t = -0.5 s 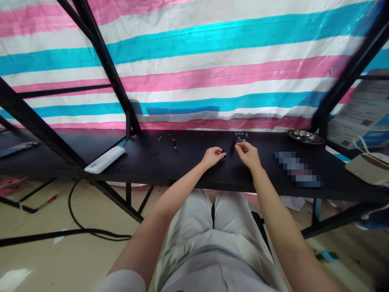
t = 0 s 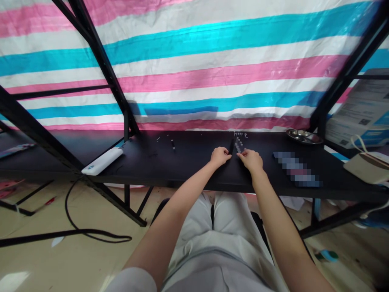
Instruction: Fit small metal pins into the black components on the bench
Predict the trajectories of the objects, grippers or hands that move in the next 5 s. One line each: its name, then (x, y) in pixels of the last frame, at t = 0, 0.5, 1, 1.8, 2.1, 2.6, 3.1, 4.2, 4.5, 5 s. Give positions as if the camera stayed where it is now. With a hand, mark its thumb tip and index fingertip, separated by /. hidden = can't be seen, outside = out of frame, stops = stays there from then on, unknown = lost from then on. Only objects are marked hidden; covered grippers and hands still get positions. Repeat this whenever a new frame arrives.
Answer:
black pen barrel: (173, 143) (173, 143) (173, 143) (176, 142) (181, 143) (207, 146) (214, 151) (214, 150) (209, 147) (211, 148)
gray pen grip with metal tip: (174, 148) (174, 148) (174, 148) hidden hidden (209, 151) (219, 154) (221, 153) (220, 154) (227, 150)
left hand: (231, 156)/(229, 155) (233, 155)/(231, 155) (224, 158)/(219, 150) (179, 143)/(176, 142) (182, 144)/(180, 145) (206, 143)/(206, 149) (218, 148)/(216, 153) (219, 153)/(218, 150) (215, 148)/(213, 148) (217, 150)/(215, 148)
right hand: (238, 154)/(241, 156) (237, 153)/(241, 155) (237, 148)/(245, 151) (241, 145)/(244, 147) (241, 146)/(244, 147) (241, 146)/(242, 147) (219, 155)/(220, 153) (221, 156)/(220, 153) (222, 157)/(222, 157) (228, 156)/(227, 155)

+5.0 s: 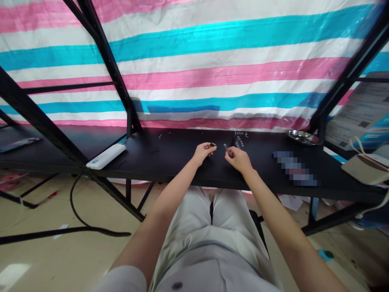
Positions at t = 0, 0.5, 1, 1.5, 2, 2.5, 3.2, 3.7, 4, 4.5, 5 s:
black pen barrel: (212, 146) (227, 151) (230, 152) (230, 151) (230, 152) (226, 150) (220, 146) (220, 146) (222, 147) (225, 149) (227, 145)
gray pen grip with metal tip: (227, 148) (244, 151) (241, 153) (240, 154) (240, 154) (240, 153) (228, 155) (227, 155) (227, 154) (229, 154) hidden
left hand: (218, 148)/(216, 147) (231, 155)/(228, 154) (233, 156)/(229, 156) (231, 155)/(229, 149) (232, 155)/(232, 149) (228, 151)/(227, 150) (221, 145)/(221, 145) (221, 144)/(220, 145) (223, 146)/(223, 145) (225, 147)/(226, 147) (230, 150)/(230, 150)
right hand: (228, 154)/(227, 154) (241, 153)/(242, 154) (239, 156)/(241, 157) (238, 156)/(242, 157) (238, 156)/(242, 157) (240, 156)/(242, 157) (228, 157)/(229, 157) (227, 156)/(228, 156) (227, 157)/(228, 157) (228, 154)/(229, 154) (229, 152)/(230, 153)

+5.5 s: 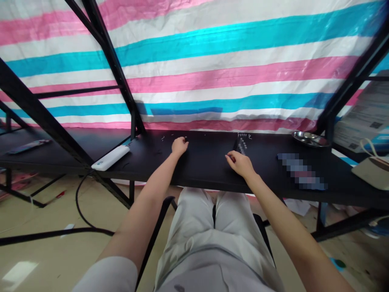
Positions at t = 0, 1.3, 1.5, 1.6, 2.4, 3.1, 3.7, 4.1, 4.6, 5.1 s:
black pen barrel: (235, 148) (235, 148) (235, 148) (235, 148) (234, 150) (210, 147) (207, 146) (208, 146) (208, 147) (211, 150)
gray pen grip with metal tip: (243, 151) (243, 151) (243, 151) (243, 151) (243, 152) (222, 151) (215, 147) (215, 147) (217, 149) (217, 151)
black pen barrel: (184, 141) (172, 141) stops
left hand: (188, 143)/(187, 144) (177, 141)/(169, 133) (182, 140)/(178, 132) (198, 146)/(199, 137) (232, 155)/(234, 151) (206, 148)/(207, 148) (206, 147)/(207, 146) (206, 146)/(207, 146) (210, 149)/(214, 142) (211, 150)/(213, 149)
right hand: (227, 157)/(227, 156) (250, 152)/(251, 148) (248, 155)/(251, 151) (244, 157)/(247, 156) (243, 155)/(244, 156) (221, 156)/(222, 157) (217, 152)/(217, 153) stops

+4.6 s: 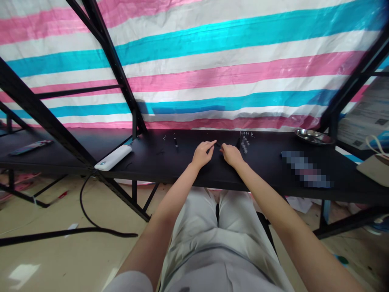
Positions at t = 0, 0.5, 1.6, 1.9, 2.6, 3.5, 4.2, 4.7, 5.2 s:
black pen barrel: (212, 146) (214, 148) (215, 149) (199, 138) (182, 140) stops
gray pen grip with metal tip: (220, 148) (220, 149) (220, 149) (202, 143) (184, 145) stops
left hand: (213, 148)/(217, 141) (214, 148)/(216, 148) (215, 150)/(217, 149) (198, 138)/(201, 139) (180, 139)/(183, 141) (177, 139)/(182, 140) (183, 138)/(187, 135) (228, 149)/(234, 142) (235, 152)/(241, 149)
right hand: (221, 150)/(222, 149) (221, 151)/(222, 150) (221, 152)/(222, 150) (220, 152)/(220, 149) (221, 152)/(220, 150) (221, 152)/(220, 151) (220, 150)/(220, 149) (258, 142)/(257, 136) (248, 153)/(250, 150)

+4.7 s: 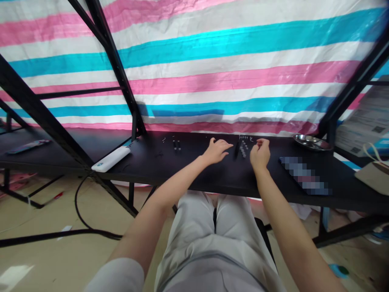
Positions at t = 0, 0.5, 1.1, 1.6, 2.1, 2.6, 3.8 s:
black pen barrel: (235, 152) (235, 152) (234, 152) (214, 150) (214, 151) (214, 148) (221, 152)
gray pen grip with metal tip: (244, 152) (244, 152) (243, 154) (244, 155) (228, 153) (222, 153) (226, 152)
left hand: (227, 153)/(232, 146) (234, 156)/(240, 153) (234, 154)/(234, 154) (215, 151)/(214, 152) (214, 149)/(213, 151) (213, 148)/(212, 151) (220, 155)/(224, 149)
right hand: (257, 147)/(256, 141) (247, 158)/(249, 155) (242, 156)/(247, 156) (243, 157)/(245, 157) (227, 159)/(227, 159) (224, 159)/(224, 160) (226, 156)/(228, 157)

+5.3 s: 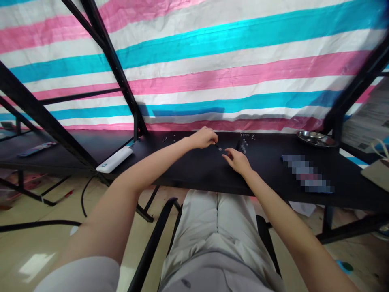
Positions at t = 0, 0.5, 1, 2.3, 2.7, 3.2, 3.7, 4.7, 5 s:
black pen barrel: (216, 144) (186, 141) (184, 143) stops
gray pen grip with metal tip: (220, 149) (187, 146) (185, 148) stops
black pen barrel: hidden hidden hidden hidden (238, 148) (238, 148) (236, 148) (217, 153) (218, 152)
gray pen grip with metal tip: hidden hidden hidden hidden (244, 150) (244, 150) (245, 151) (235, 152) (228, 153)
left hand: (213, 143)/(215, 145) (184, 139)/(187, 141) (182, 140)/(185, 143) (188, 145)/(193, 140) (222, 151)/(231, 140) (234, 152)/(240, 143) (234, 151)/(235, 150) (217, 153)/(216, 151) (217, 151)/(216, 150)
right hand: (224, 155)/(224, 152) (225, 156)/(224, 155) (225, 156)/(224, 156) (226, 155)/(225, 155) (257, 147)/(258, 142) (246, 155)/(249, 153) (244, 154)/(248, 153) (236, 156)/(236, 157) (231, 156)/(231, 157)

